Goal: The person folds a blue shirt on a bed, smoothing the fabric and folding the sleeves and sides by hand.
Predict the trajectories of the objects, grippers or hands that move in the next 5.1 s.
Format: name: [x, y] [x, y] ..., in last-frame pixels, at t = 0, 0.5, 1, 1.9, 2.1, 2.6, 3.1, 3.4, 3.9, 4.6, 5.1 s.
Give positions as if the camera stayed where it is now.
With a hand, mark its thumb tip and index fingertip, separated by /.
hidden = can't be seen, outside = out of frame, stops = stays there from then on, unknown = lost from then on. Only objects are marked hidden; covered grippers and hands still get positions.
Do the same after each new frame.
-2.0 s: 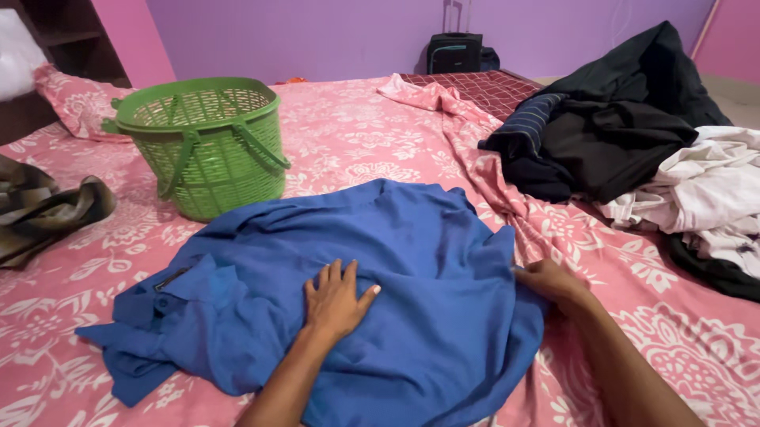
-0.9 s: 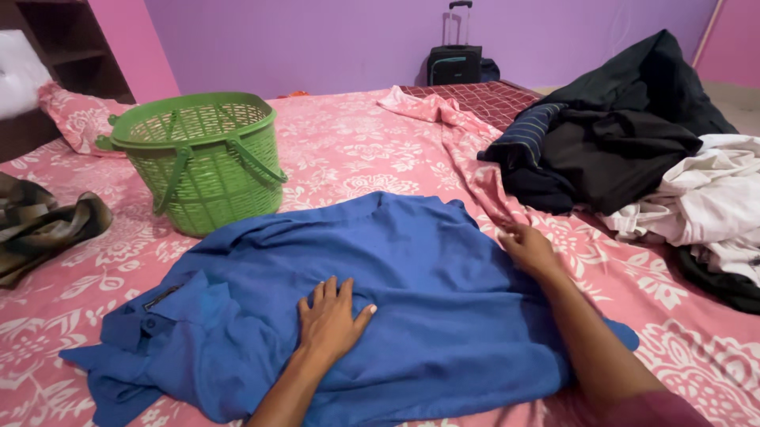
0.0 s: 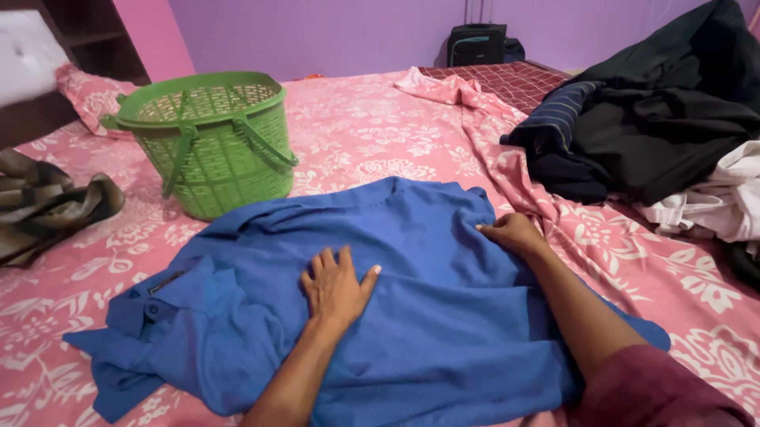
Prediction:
blue long-sleeved shirt: [374, 291] [376, 298] [381, 304] [396, 297] [403, 301] [419, 293] [416, 289] [430, 292] [418, 283] [425, 245] [427, 190]
left hand: [378, 271]/[347, 252] [376, 282]/[346, 258] [374, 289]/[346, 259] [191, 289]/[143, 293] [184, 291]/[145, 295] [216, 285]/[181, 282] [270, 235]/[261, 225] [309, 299]/[310, 254] [283, 258]/[276, 229] [264, 181]/[275, 177] [230, 51]/[241, 48]
right hand: [481, 227]/[498, 235] [505, 216]/[505, 218] [447, 240]/[460, 218] [278, 348]/[282, 337] [307, 312]/[317, 308] [405, 259]/[402, 262] [407, 235]/[420, 217] [396, 259]/[413, 237] [444, 232]/[438, 227] [525, 123]/[516, 128] [568, 25]/[550, 25]

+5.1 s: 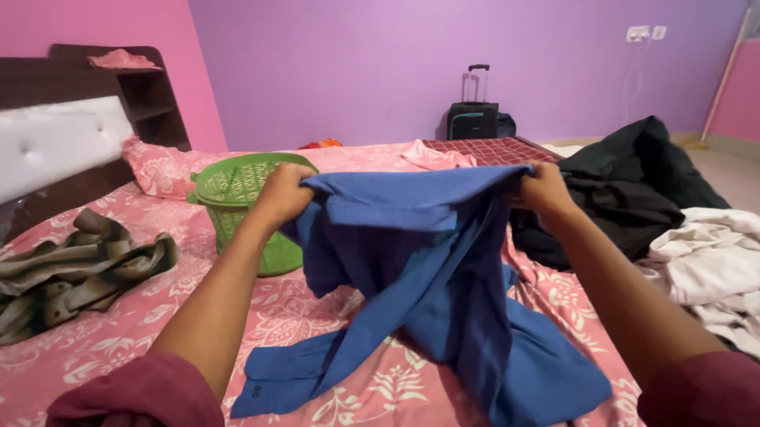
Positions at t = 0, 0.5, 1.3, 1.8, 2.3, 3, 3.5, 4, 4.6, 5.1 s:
blue long-sleeved shirt: [427, 273] [458, 177] outside [412, 12] [450, 45] [530, 86] [538, 106] [397, 195] [359, 286] [347, 285]
left hand: [314, 188]/[318, 184] [312, 140]/[322, 134] outside [242, 104]/[243, 110] [302, 78]/[306, 74] [450, 9]/[456, 1] [445, 60]/[453, 53] [336, 216]/[345, 213] [294, 286]/[295, 292] [275, 278]/[270, 288]
right hand: [515, 176]/[504, 174] [537, 138]/[527, 153] outside [565, 68]/[555, 79] [626, 48]/[615, 60] outside outside [431, 402]/[446, 424] outside outside

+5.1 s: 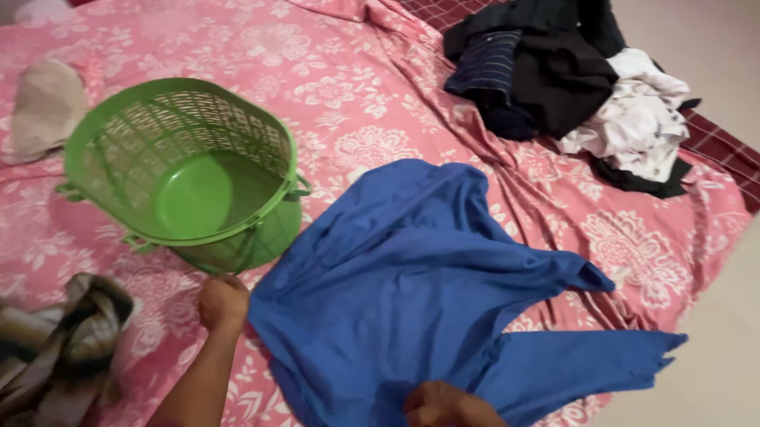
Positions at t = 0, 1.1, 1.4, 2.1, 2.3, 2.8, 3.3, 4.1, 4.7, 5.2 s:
blue long-sleeved shirt: [398, 302] [376, 294] [376, 294] [376, 294] [376, 294] [419, 268] [436, 244] [400, 223] [395, 222] [399, 209]
green plastic basket: [190, 178] [191, 179] [205, 175] [149, 162] stops
left hand: [234, 279]/[231, 287] [227, 232]/[232, 241] [234, 236]/[231, 240] [192, 231]/[173, 239] [259, 288]/[255, 290] [323, 309]/[307, 307] [268, 317]/[263, 341] [247, 292]/[244, 313] [251, 284]/[254, 284] [269, 300]/[260, 315]
right hand: [411, 419]/[412, 415] [343, 224]/[354, 221] [309, 185]/[329, 179] [258, 218]/[269, 194] [311, 229]/[316, 214] [399, 216]/[399, 201] [436, 194]/[442, 170] [443, 183]/[446, 162] [417, 177]/[422, 168] [417, 149]/[416, 146]

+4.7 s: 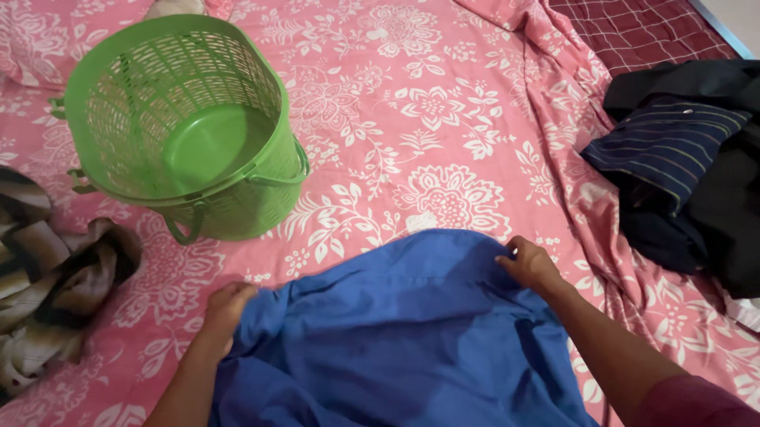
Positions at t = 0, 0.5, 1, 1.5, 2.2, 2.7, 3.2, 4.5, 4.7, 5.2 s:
blue long-sleeved shirt: [398, 362] [399, 364] [396, 350] [403, 322] [401, 293] [407, 271] [415, 261] [407, 338] [405, 343] outside
left hand: [256, 292]/[259, 292] [263, 319]/[250, 327] [242, 283]/[221, 280] [207, 309]/[194, 313] [322, 272]/[316, 252] [302, 245]/[297, 244] [305, 233]/[288, 215] [284, 391]/[234, 370] [280, 414]/[229, 389] outside
right hand: [498, 258]/[510, 248] [511, 229]/[512, 224] [502, 236]/[513, 213] [541, 226]/[549, 226] [496, 229]/[501, 217] [501, 218]/[505, 215] [490, 192]/[500, 167] [578, 368]/[604, 373] [582, 393]/[597, 388] [621, 408]/[630, 422]

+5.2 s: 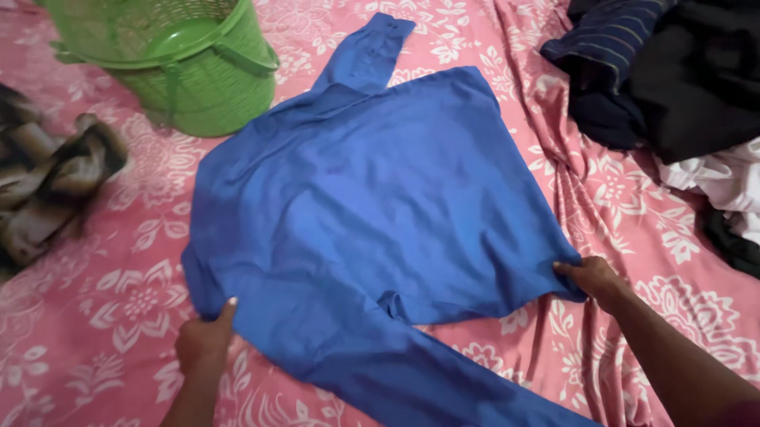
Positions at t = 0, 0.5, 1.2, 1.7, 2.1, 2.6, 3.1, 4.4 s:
blue long-sleeved shirt: [368, 213] [368, 216] [367, 219] [374, 225] [374, 234] [367, 244] stops
left hand: [235, 301]/[210, 329] [201, 311]/[180, 340] [225, 323]/[203, 360] [283, 357]/[284, 355] [294, 379]/[281, 373] [265, 397]/[256, 403] [258, 407]/[256, 411] [252, 393]/[252, 403]
right hand: [557, 265]/[565, 278] [578, 252]/[587, 259] [524, 280]/[533, 274] [487, 322]/[496, 303] [467, 329]/[472, 309] [499, 308]/[496, 297] [578, 273]/[592, 273] [532, 390]/[527, 381]

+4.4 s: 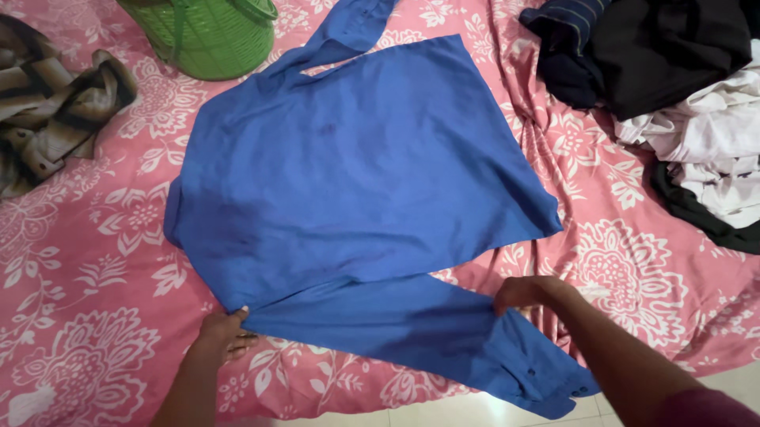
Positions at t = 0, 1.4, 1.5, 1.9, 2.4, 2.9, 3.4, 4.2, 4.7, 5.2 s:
blue long-sleeved shirt: [356, 184] [358, 170] [357, 164] stops
left hand: [246, 309]/[246, 320] [253, 253]/[240, 240] [275, 253]/[259, 234] [288, 256]/[263, 226] [286, 253]/[263, 229] [273, 239]/[262, 235] [273, 239]/[260, 240] [260, 225]/[251, 234] [303, 229]/[287, 203] [373, 251]/[382, 237]
right hand: [496, 316]/[495, 313] [511, 155]/[511, 145] [493, 172]/[493, 163] [474, 219]/[485, 213] [486, 182]/[504, 186] [498, 112]/[492, 120] [443, 165]/[455, 174] [449, 160]/[448, 156] [451, 243]/[459, 238] [449, 253]/[445, 242]

